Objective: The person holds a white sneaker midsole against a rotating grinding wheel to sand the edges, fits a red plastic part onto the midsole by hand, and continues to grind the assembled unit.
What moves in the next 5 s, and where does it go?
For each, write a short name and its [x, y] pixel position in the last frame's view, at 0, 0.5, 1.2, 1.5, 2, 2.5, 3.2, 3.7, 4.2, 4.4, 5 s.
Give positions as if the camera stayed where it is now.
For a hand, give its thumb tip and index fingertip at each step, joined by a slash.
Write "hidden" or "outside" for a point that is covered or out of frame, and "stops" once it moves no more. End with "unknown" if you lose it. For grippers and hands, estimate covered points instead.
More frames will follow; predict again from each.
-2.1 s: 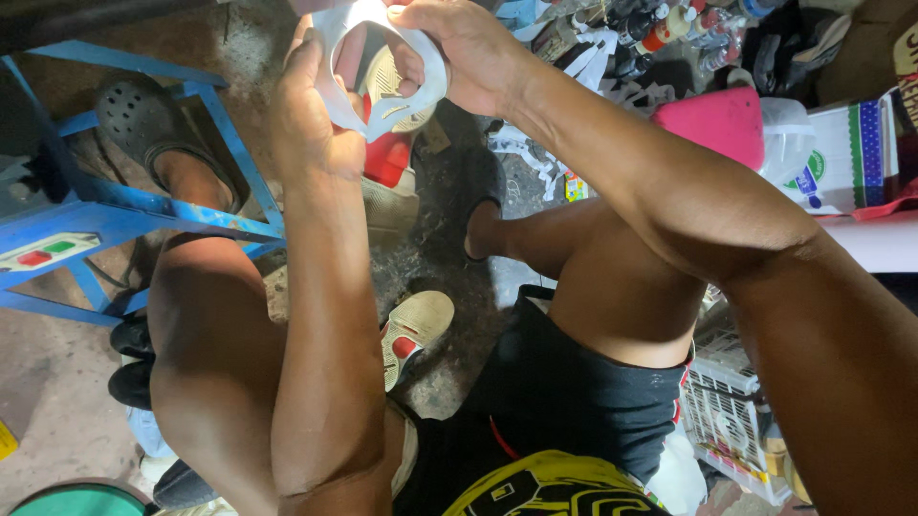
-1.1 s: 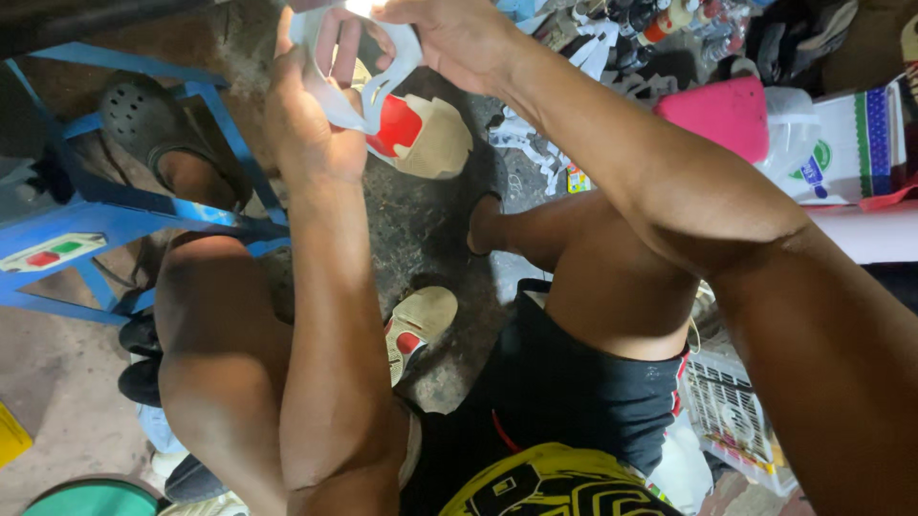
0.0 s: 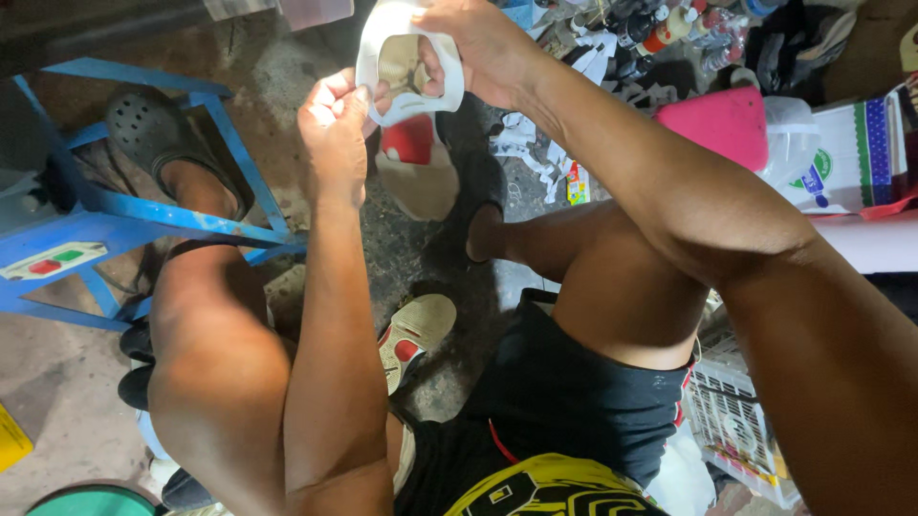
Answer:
white and red sneaker with peeling sole flaps: [409, 132] [370, 141] [359, 138] [415, 143] [393, 147] [422, 149] [448, 214] [486, 209] [502, 209] [504, 207] [517, 216]
left hand: [364, 86]/[366, 73] [321, 58]/[325, 39] [313, 63]/[308, 40] [370, 95]/[386, 101] [372, 88]/[386, 85] [392, 100]/[401, 113] [402, 152]/[413, 156] [506, 314]/[493, 223] [361, 229]/[373, 224] [345, 212]/[363, 230] [341, 216]/[378, 198]
right hand: [417, 21]/[413, 35] [402, 20]/[383, 26] [403, 7]/[390, 18] outside/[404, 9] outside/[457, 3] outside/[464, 16] [521, 160]/[481, 184] [509, 215]/[467, 211] [539, 204]/[479, 195] [544, 205]/[484, 191] [557, 213]/[493, 194]

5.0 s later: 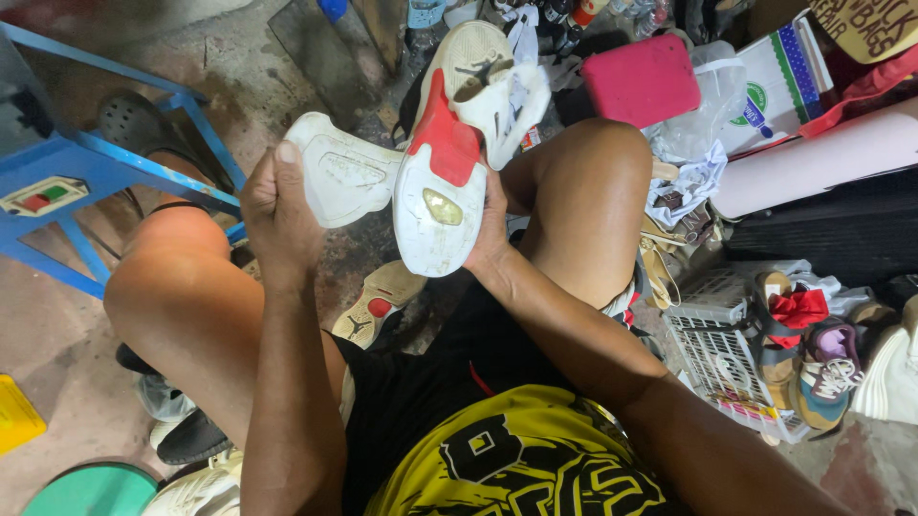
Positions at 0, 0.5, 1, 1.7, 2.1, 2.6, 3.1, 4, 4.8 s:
white and red sneaker with peeling sole flaps: [442, 155] [399, 133] [357, 64] [352, 68] [342, 50] [347, 55] [344, 59] [350, 74] [352, 67]
left hand: [280, 147]/[316, 141] [306, 140]/[320, 142] [250, 62]/[286, 49] [255, 68]/[271, 69] [238, 51]/[265, 36] [222, 36]/[273, 20] [217, 23]/[265, 28] [227, 40]/[264, 27] [235, 32]/[283, 25]
right hand: [483, 155]/[428, 147] [442, 143]/[404, 141] [400, 63]/[351, 60] [393, 61]/[339, 51] [386, 52]/[335, 47] [391, 55]/[339, 38] [391, 65]/[335, 59] [391, 76]/[343, 54] [395, 80]/[349, 53]

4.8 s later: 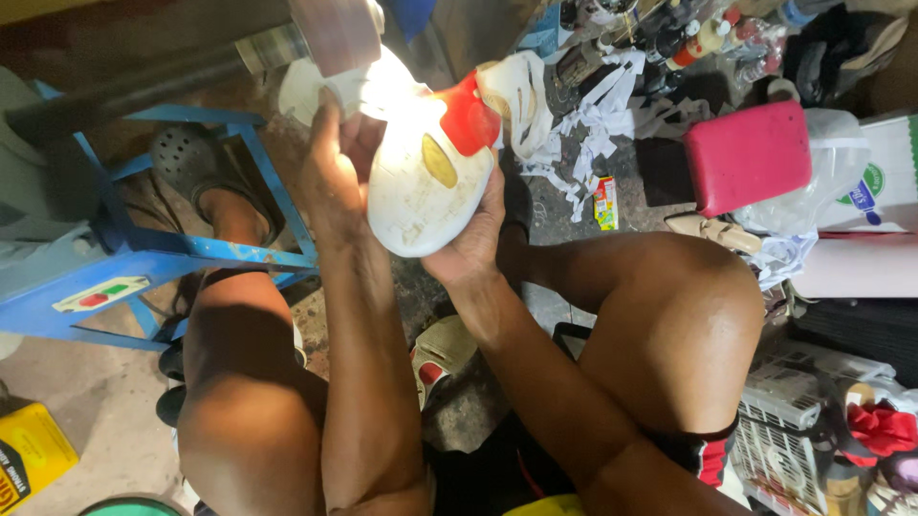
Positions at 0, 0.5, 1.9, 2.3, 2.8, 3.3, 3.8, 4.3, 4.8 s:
white and red sneaker with peeling sole flaps: [445, 139] [439, 143] [433, 146] [441, 155] [435, 164] [426, 133] [430, 132] [437, 152] [441, 141]
left hand: [320, 100]/[371, 85] [317, 105]/[360, 99] [311, 100]/[339, 95] [324, 117]/[359, 112] [321, 111]/[342, 108] [295, 85]/[325, 89] [301, 90]/[328, 80] [323, 105]/[305, 92] [323, 88]/[322, 81]
right hand: [493, 157]/[443, 122] [486, 156]/[434, 131] [481, 153]/[425, 128] [489, 164]/[427, 137] [478, 168]/[429, 142] [478, 136]/[419, 118] [481, 137]/[423, 118] [484, 155]/[432, 129] [489, 151]/[435, 126]

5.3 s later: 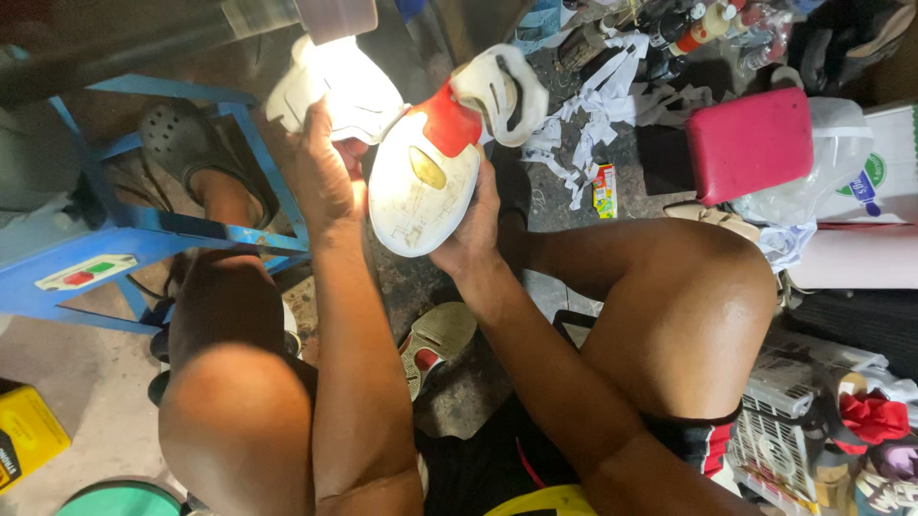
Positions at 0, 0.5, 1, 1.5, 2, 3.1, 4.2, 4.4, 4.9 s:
white and red sneaker with peeling sole flaps: [433, 143] [444, 132] [457, 131] [430, 150] [397, 169] [409, 123] [409, 131] [417, 139] [424, 129]
left hand: [319, 90]/[331, 81] [324, 65]/[341, 57] [339, 63]/[366, 49] [320, 93]/[342, 78] [340, 100]/[350, 93] [326, 35]/[356, 27] [309, 56]/[328, 46] [326, 59]/[354, 48] [330, 41]/[354, 35]
right hand: [479, 146]/[429, 120] [495, 142]/[435, 110] [507, 135]/[450, 97] [469, 154]/[430, 125] [431, 104]/[426, 91] [369, 37]/[348, 21] [371, 59]/[344, 17] [384, 67]/[360, 44] [384, 47]/[357, 9]

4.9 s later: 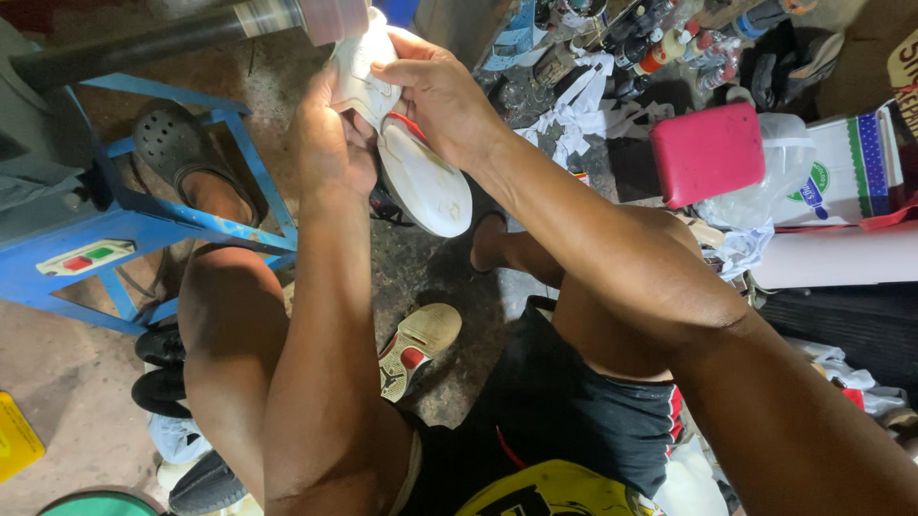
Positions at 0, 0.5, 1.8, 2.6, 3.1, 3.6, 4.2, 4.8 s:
left hand: [324, 62]/[346, 58] [310, 69]/[339, 68] [313, 57]/[342, 55] [310, 60]/[346, 58] [313, 58]/[346, 56] [291, 70]/[329, 65] [302, 63]/[341, 65] [301, 53]/[337, 41]
right hand: [374, 67]/[350, 35] [364, 73]/[344, 31] [399, 62]/[372, 34] [396, 69]/[367, 44] [397, 64]/[371, 37] [377, 73]/[348, 50] [381, 67]/[364, 60] [385, 47]/[369, 36]

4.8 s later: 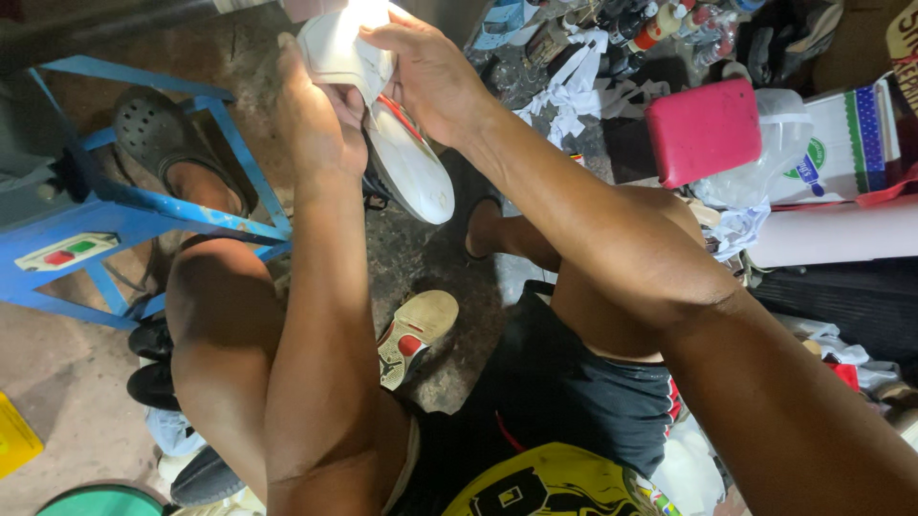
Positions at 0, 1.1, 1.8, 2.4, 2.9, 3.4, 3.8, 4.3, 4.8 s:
white and red sneaker with peeling sole flaps: [399, 129] [388, 141] [385, 109] [386, 111] [388, 115] [396, 136] [373, 113] [379, 107] [372, 100]
left hand: [280, 39]/[317, 26] [290, 64]/[289, 47] [293, 39]/[315, 32] [286, 38]/[309, 30] [290, 44]/[304, 21] [303, 70]/[317, 61] [271, 45]/[288, 42] [280, 32]/[296, 27] [277, 31]/[295, 28]
right hand: [364, 29]/[347, 18] [359, 108]/[347, 88] [355, 45]/[342, 39] [363, 44]/[347, 28] [363, 51]/[338, 24] [369, 76]/[359, 63] [359, 48]/[356, 11] [367, 44]/[363, 13] [360, 40]/outside

